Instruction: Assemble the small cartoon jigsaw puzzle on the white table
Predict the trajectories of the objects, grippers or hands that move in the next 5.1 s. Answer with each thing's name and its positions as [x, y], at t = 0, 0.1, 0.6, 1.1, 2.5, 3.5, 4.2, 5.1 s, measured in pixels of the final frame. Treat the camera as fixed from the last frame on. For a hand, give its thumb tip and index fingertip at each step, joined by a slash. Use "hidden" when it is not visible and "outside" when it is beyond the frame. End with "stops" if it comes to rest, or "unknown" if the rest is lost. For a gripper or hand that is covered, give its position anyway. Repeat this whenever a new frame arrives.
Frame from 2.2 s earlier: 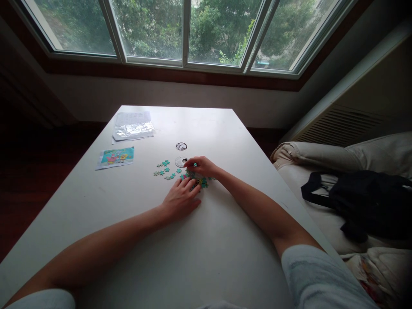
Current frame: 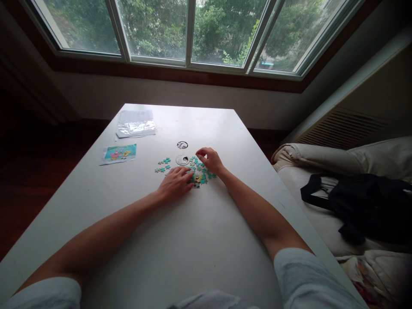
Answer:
teal jigsaw piece: hidden hidden hidden hidden hidden [165, 166] [166, 168] [183, 167]
left hand: [192, 184]/[195, 175] [189, 180]/[191, 171] [178, 168]/[178, 160] [175, 166]/[174, 157] [165, 153]/[172, 147] [164, 169]/[166, 167] [165, 169]/[166, 167] [184, 170]/[182, 164]
right hand: [198, 155]/[196, 156] [200, 154]/[197, 154] [202, 163]/[199, 159] [201, 166]/[199, 156] [197, 167]/[193, 164] [199, 166]/[194, 163] [198, 166]/[195, 163] [191, 167]/[189, 166]

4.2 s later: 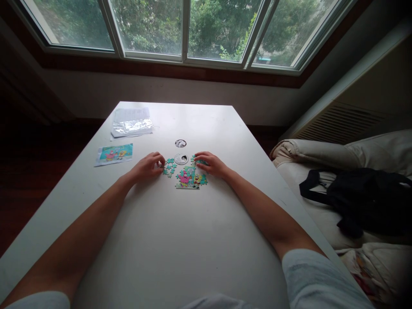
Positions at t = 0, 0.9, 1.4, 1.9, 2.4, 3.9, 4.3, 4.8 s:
teal jigsaw piece: [164, 168] [182, 167] [184, 168] [195, 156] [199, 159] hidden hidden hidden
left hand: [163, 170]/[164, 168] [182, 171]/[181, 164] [183, 172]/[181, 165] [189, 190]/[196, 184] [188, 195]/[198, 186] [184, 186]/[191, 184] stops
right hand: [198, 165]/[194, 162] [190, 167]/[188, 166] [186, 171]/[185, 166] [196, 159]/[194, 156] [199, 159]/[202, 156] [199, 173]/[200, 171] [201, 175]/[200, 174] [202, 175]/[203, 174]

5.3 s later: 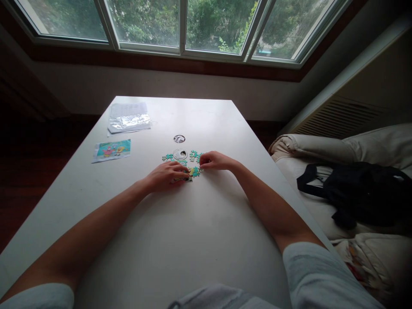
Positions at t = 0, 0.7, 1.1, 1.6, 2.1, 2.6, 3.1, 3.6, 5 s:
teal jigsaw piece: [200, 166] [199, 161] [197, 162] [195, 158] [193, 173] [194, 175] stops
left hand: [184, 181]/[190, 179] [184, 181]/[191, 179] [183, 180]/[190, 178] [182, 180]/[190, 176] [182, 181]/[188, 176] [182, 180]/[189, 177] [183, 180]/[190, 178] [183, 180]/[190, 178] [157, 154]/[159, 154]
right hand: [202, 168]/[202, 168] [201, 162]/[198, 159] [201, 163]/[196, 160] [194, 158]/[195, 156] [194, 174]/[195, 175] [194, 177]/[195, 178] [196, 177]/[197, 179] [194, 177]/[194, 180] [207, 162]/[206, 164]

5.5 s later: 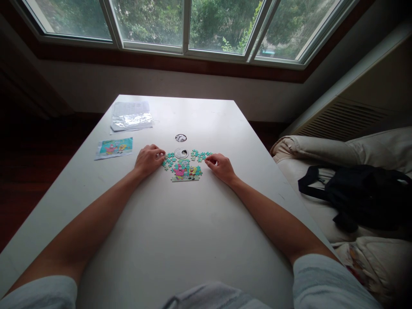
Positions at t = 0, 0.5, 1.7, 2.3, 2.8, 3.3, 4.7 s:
teal jigsaw piece: [165, 157] [166, 158] [192, 171] [193, 170] [194, 170] [194, 171] [199, 174]
left hand: [164, 156]/[165, 155] [166, 158]/[166, 157] [193, 171]/[187, 169] [193, 171]/[189, 170] [192, 170]/[190, 171] [192, 171]/[190, 173] [192, 186]/[198, 181]
right hand: [207, 161]/[206, 163] [207, 162]/[206, 163] [196, 172]/[194, 168] [197, 172]/[195, 175] [198, 171]/[197, 173] [198, 175]/[197, 175] [202, 178]/[201, 181]

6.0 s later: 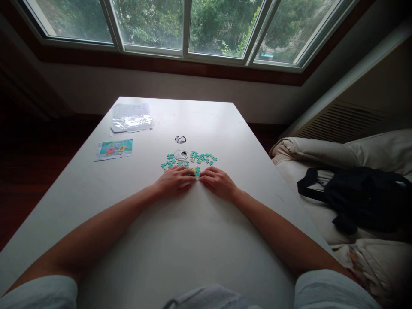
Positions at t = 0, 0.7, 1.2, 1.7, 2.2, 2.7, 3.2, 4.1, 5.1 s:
teal jigsaw piece: hidden hidden hidden hidden hidden [172, 164] [175, 168] [181, 165] [184, 163]
left hand: [191, 184]/[197, 181] [170, 167]/[166, 169] [172, 167]/[168, 169] [171, 166]/[171, 167] [171, 162]/[170, 165] [170, 162]/[171, 164] [174, 170]/[176, 170] [180, 168]/[183, 165] [183, 162]/[183, 166]
right hand: [202, 182]/[199, 183] [204, 182]/[201, 182] [204, 182]/[200, 182] [203, 183]/[200, 183] [203, 184]/[200, 184] [202, 184]/[199, 183] [204, 184]/[200, 183] [199, 185]/[195, 184] [198, 169]/[195, 170]

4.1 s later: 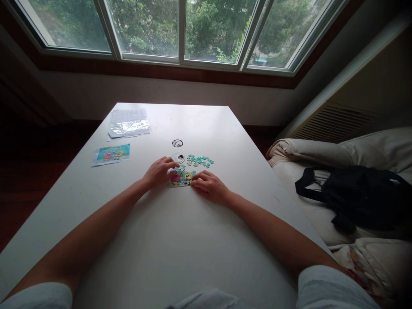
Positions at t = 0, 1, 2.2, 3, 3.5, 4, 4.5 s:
teal jigsaw piece: [177, 169] [180, 167] [183, 169] [191, 168] [191, 170] stops
left hand: [176, 171]/[179, 169] [179, 166]/[179, 170] [180, 173]/[179, 170] [186, 192]/[192, 189] stops
right hand: [195, 188]/[191, 187] [193, 173]/[190, 174] [187, 174]/[184, 168] [192, 168]/[192, 167] stops

